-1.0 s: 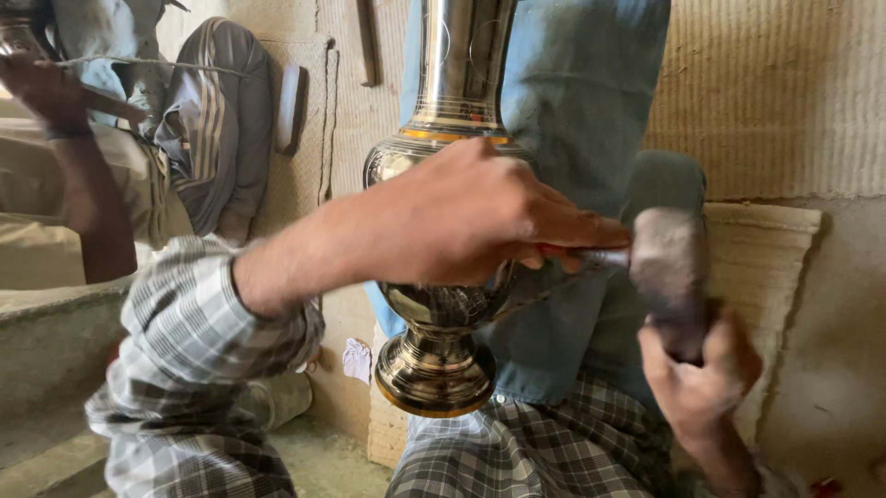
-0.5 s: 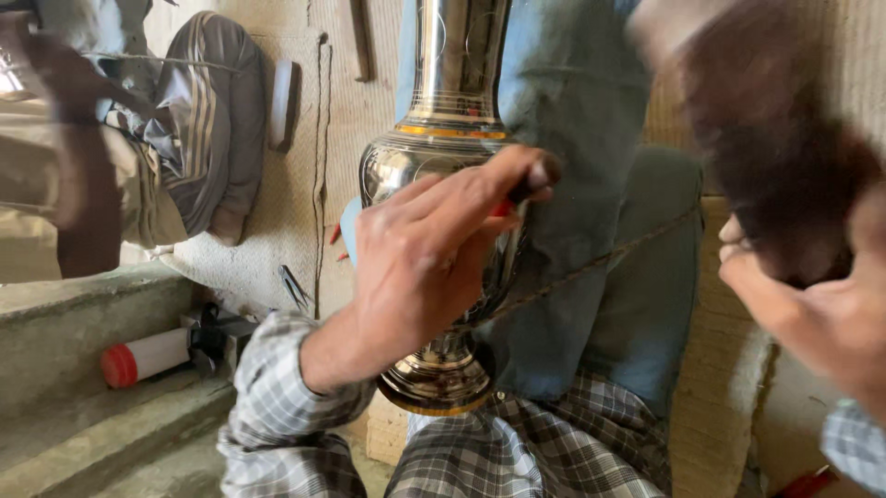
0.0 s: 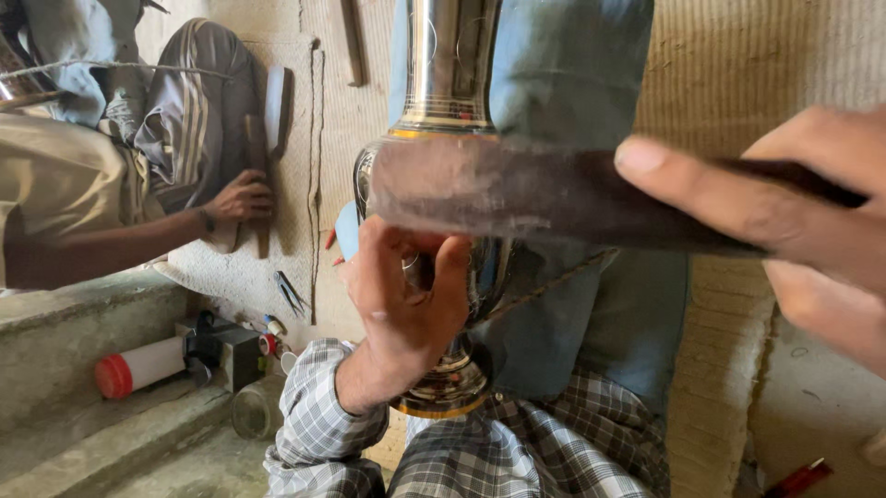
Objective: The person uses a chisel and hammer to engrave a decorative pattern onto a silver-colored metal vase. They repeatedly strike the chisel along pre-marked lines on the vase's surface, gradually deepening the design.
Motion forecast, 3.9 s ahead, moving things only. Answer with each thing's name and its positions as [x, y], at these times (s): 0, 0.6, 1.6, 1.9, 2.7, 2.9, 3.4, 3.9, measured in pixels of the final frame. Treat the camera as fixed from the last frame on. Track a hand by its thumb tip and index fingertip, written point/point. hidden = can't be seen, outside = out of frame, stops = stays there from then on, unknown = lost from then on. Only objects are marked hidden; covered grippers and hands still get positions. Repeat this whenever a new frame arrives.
metal chisel with red band: [458, 215] [417, 229] [497, 210] [543, 219] [513, 207] [479, 219] [479, 231] [526, 236]
dark wooden mallet stick: [609, 196] [641, 130] [666, 189] [760, 187] [705, 245] [725, 228] [813, 192] [678, 229]
left hand: [457, 230]/[430, 224] [459, 230]/[383, 220] [506, 220]/[511, 169] [531, 243]/[581, 186] [510, 208]/[554, 173] [485, 230]/[472, 178] [490, 237]/[477, 194] [525, 241]/[553, 201]
right hand: [765, 223]/[679, 166] [769, 205]/[695, 150] [752, 248]/[739, 181] [671, 283]/[730, 209] [643, 305]/[691, 266] [687, 290]/[765, 234] [735, 274]/[739, 203] [711, 293]/[728, 233]

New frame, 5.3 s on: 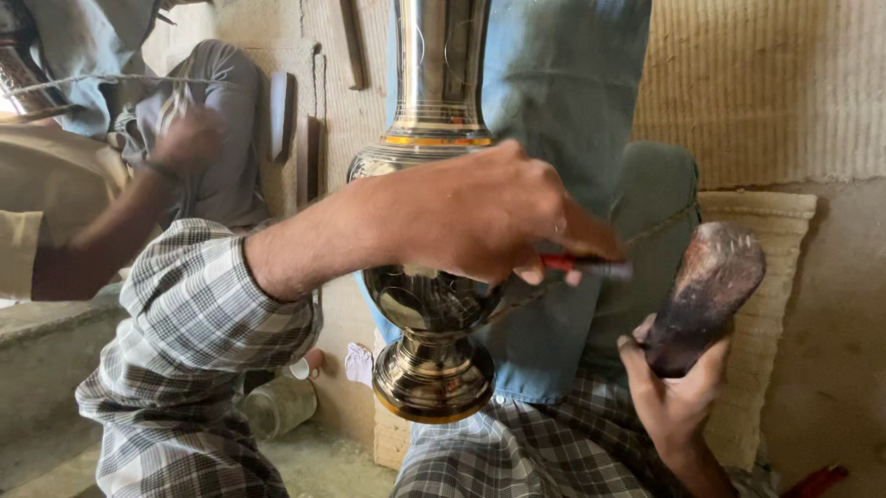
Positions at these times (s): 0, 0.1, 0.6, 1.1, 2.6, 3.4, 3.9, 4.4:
metal chisel with red band: [565, 263] [563, 277] [558, 267] [550, 240] [452, 219] [353, 214] [299, 211] [364, 166]
dark wooden mallet stick: [703, 297] [720, 309] [657, 306] [744, 290] [646, 159] [622, 222] [833, 289] [819, 299]
left hand: [548, 261]/[618, 257] [544, 282]/[614, 282] [554, 269]/[614, 259] [527, 258]/[603, 225] [456, 218]/[446, 183] [454, 256]/[383, 227] [334, 213]/[274, 190] [391, 190]/[344, 123]
right hand: [627, 342]/[691, 303] [627, 344]/[710, 308] [624, 337]/[663, 324] [660, 313]/[754, 290] [710, 207]/[731, 179] [675, 180]/[784, 264] [686, 284]/[709, 288] [671, 329]/[749, 283]

